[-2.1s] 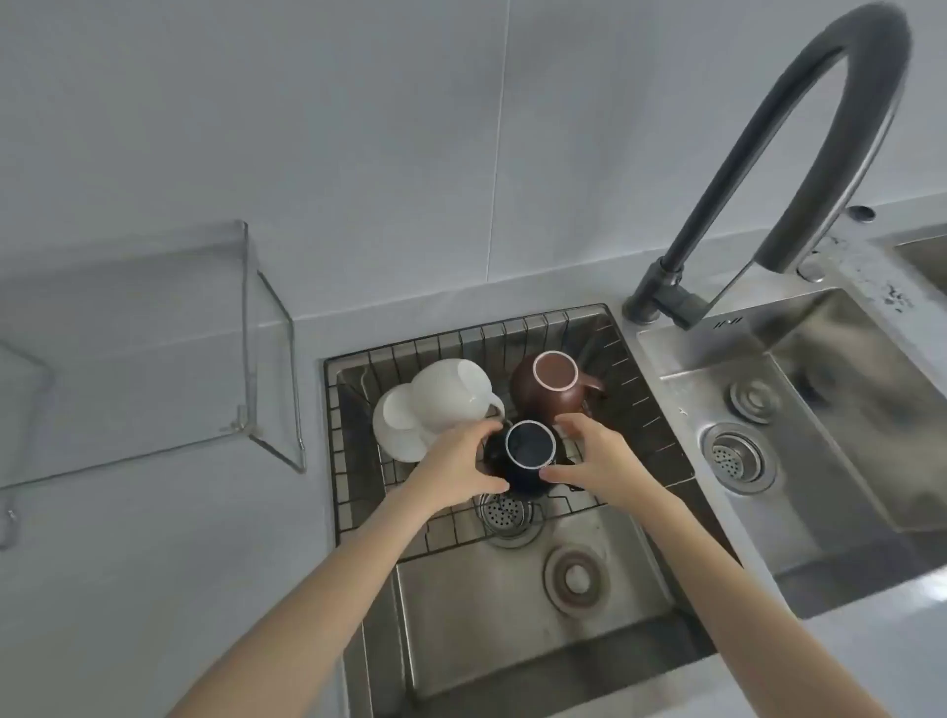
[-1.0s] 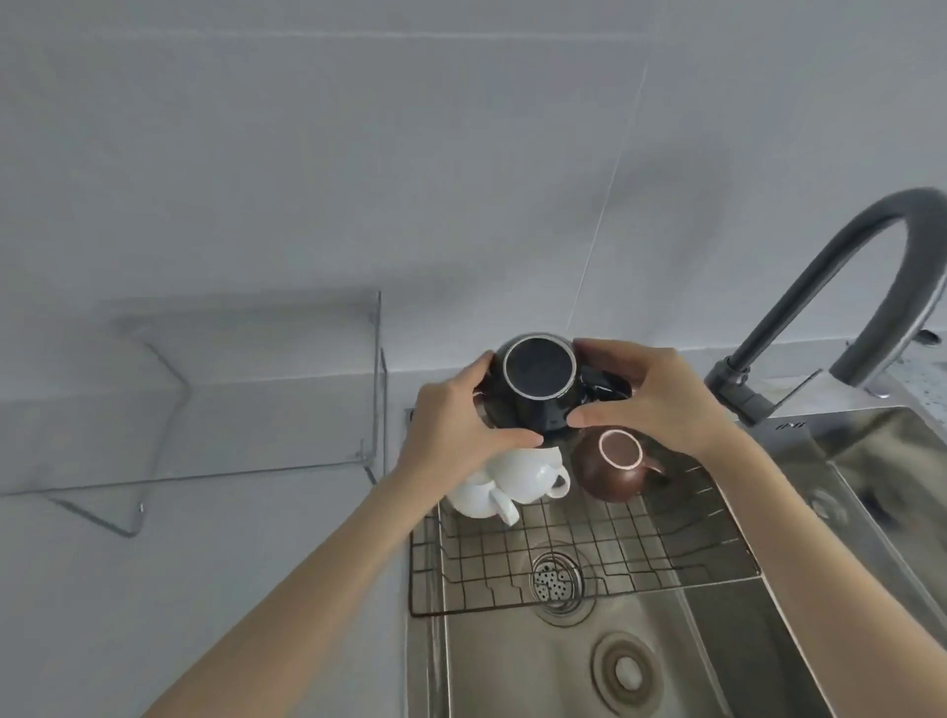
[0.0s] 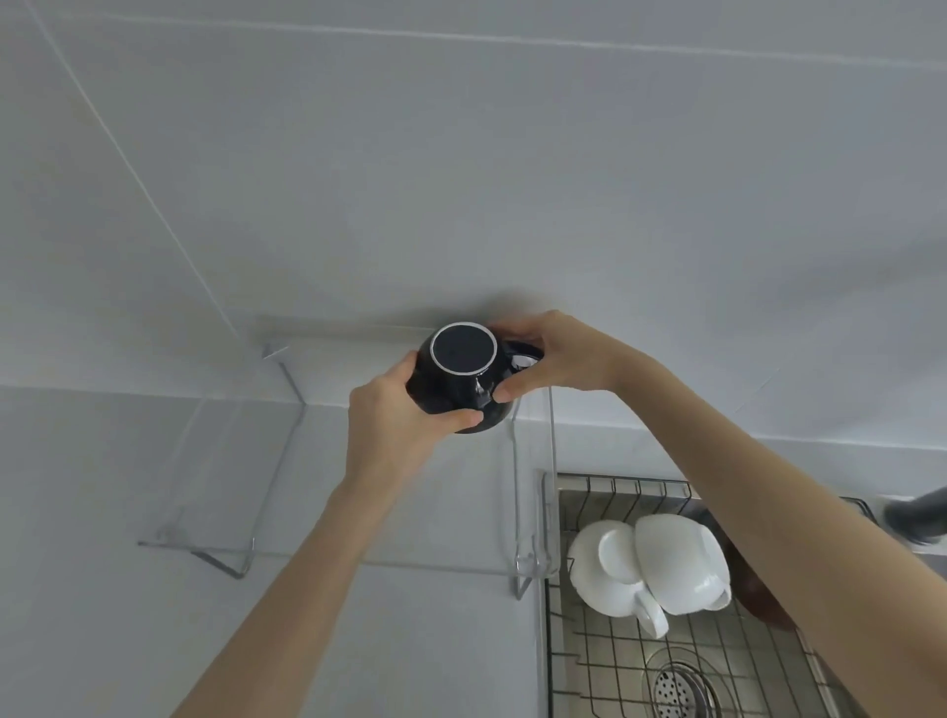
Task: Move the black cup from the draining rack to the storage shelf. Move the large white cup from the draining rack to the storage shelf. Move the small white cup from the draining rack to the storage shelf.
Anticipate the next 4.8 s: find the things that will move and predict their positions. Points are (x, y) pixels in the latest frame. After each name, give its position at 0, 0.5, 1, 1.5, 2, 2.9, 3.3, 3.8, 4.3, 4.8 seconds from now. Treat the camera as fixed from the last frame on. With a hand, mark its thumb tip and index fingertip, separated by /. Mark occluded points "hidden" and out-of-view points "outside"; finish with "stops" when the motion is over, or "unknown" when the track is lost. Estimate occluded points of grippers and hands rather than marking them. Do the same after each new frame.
large white cup: (681, 563) (681, 563) (681, 563) (687, 560) (716, 540) (450, 482) (448, 492) (453, 486) (451, 494) (451, 494)
small white cup: (605, 569) (605, 569) (605, 569) (605, 569) (605, 569) (605, 569) (605, 569) (605, 569) (605, 569) (631, 567)
left hand: (482, 420)/(450, 359) (484, 420)/(448, 363) (721, 558)/(704, 478) (694, 606)/(662, 507) (732, 597)/(691, 501) (459, 569)/(430, 474) (442, 572)/(433, 466) (451, 575)/(419, 455) (707, 643)/(678, 547) (611, 604)/(606, 516)
right hand: (496, 401)/(469, 344) (499, 397)/(487, 333) (768, 518)/(761, 470) (698, 609)/(708, 558) (724, 596)/(734, 533) (453, 542)/(483, 472) (439, 542)/(480, 472) (459, 534)/(501, 438) (672, 577)/(679, 542) (616, 611)/(650, 571)

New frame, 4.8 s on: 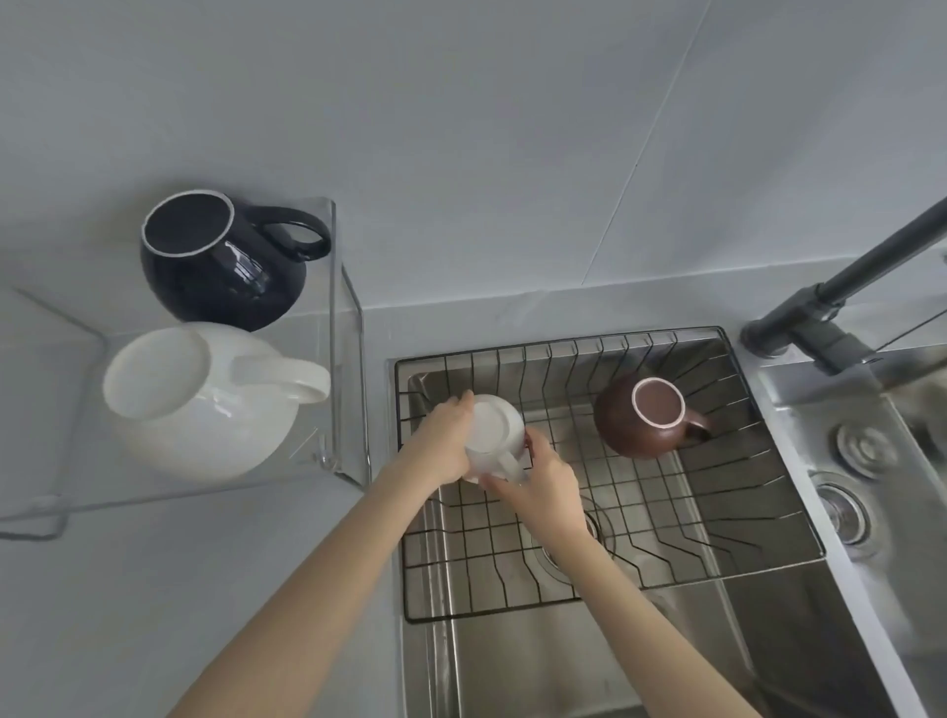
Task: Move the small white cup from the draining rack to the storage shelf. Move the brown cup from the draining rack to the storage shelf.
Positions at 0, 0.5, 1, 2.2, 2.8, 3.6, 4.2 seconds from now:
small white cup: (493, 435) (508, 400) (42, 202) outside outside stops
left hand: (475, 473)/(470, 391) (507, 455)/(484, 362) (137, 329)/outside outside (21, 252)/outside (643, 462)/(613, 375) (645, 459)/(613, 375)
right hand: (477, 479)/(518, 434) (504, 451)/(537, 392) (155, 320)/(163, 187) outside/(15, 299) (36, 187)/(24, 148) (653, 453)/(681, 380) (645, 445)/(662, 384)

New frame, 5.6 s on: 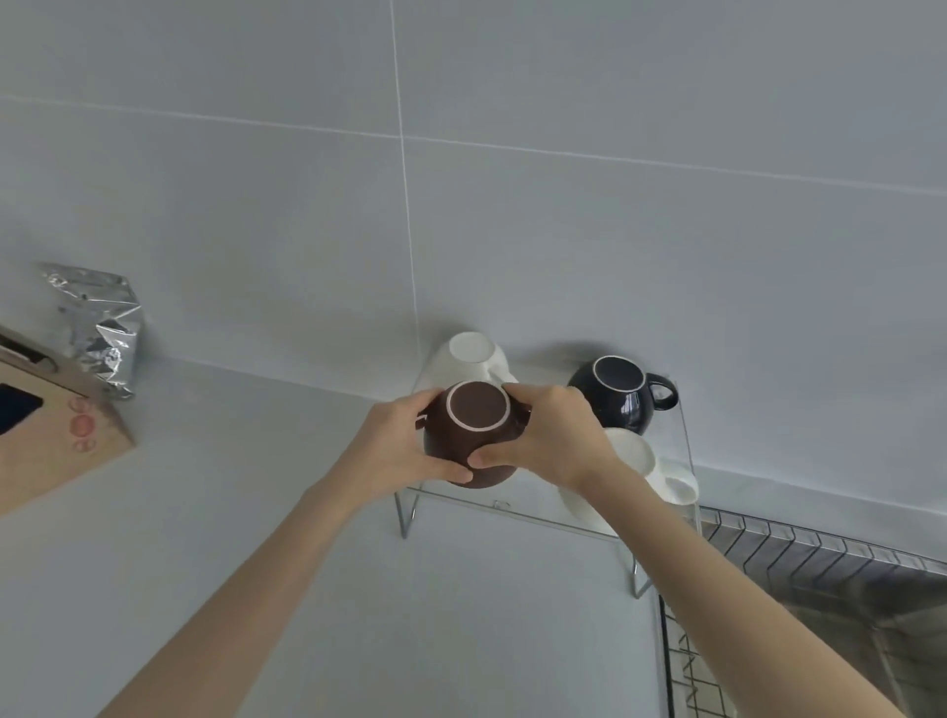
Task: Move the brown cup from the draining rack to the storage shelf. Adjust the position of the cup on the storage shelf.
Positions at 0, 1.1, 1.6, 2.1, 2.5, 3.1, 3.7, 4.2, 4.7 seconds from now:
brown cup: (473, 431) (442, 442) stops
left hand: (472, 483)/(464, 397) (445, 471)/(431, 384) (441, 310)/(456, 332) (418, 328)/(443, 340) (415, 331)/(441, 345) (378, 348)/(413, 361) (375, 397)/(412, 402) (382, 396)/(410, 395) (577, 427)/(594, 430)
right hand: (469, 460)/(484, 415) (443, 437)/(463, 403) (529, 385)/(510, 387) (535, 362)/(519, 371) (536, 347)/(526, 361) (536, 381)/(540, 380) (526, 438)/(497, 432) (530, 436)/(517, 423) (736, 493)/(696, 465)

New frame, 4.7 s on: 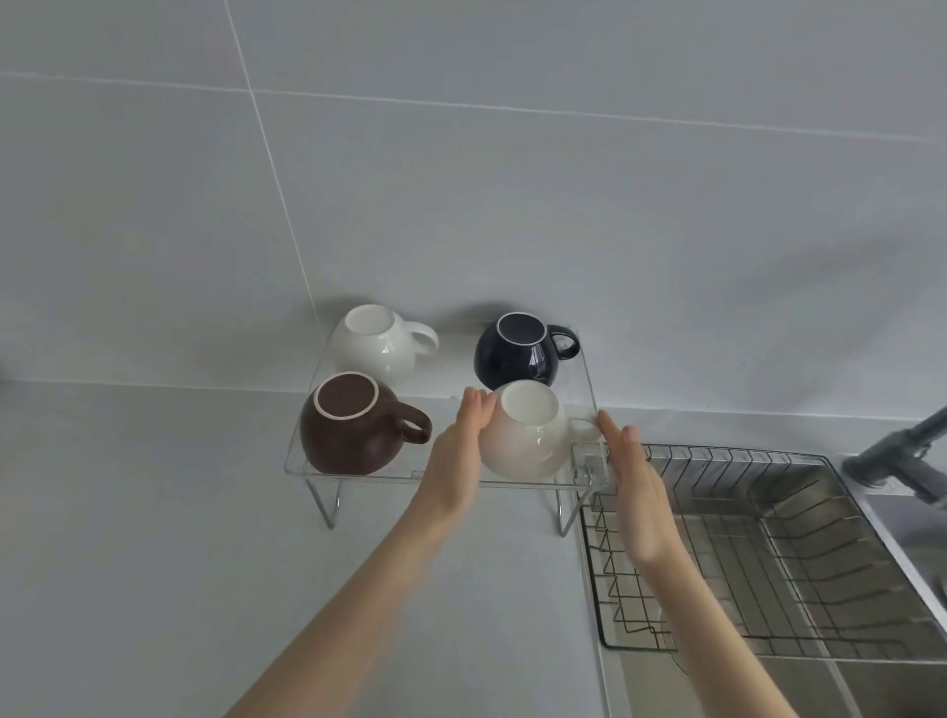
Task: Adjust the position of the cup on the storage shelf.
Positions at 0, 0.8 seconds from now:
left hand: (478, 384)/(501, 387) (480, 403)/(502, 395)

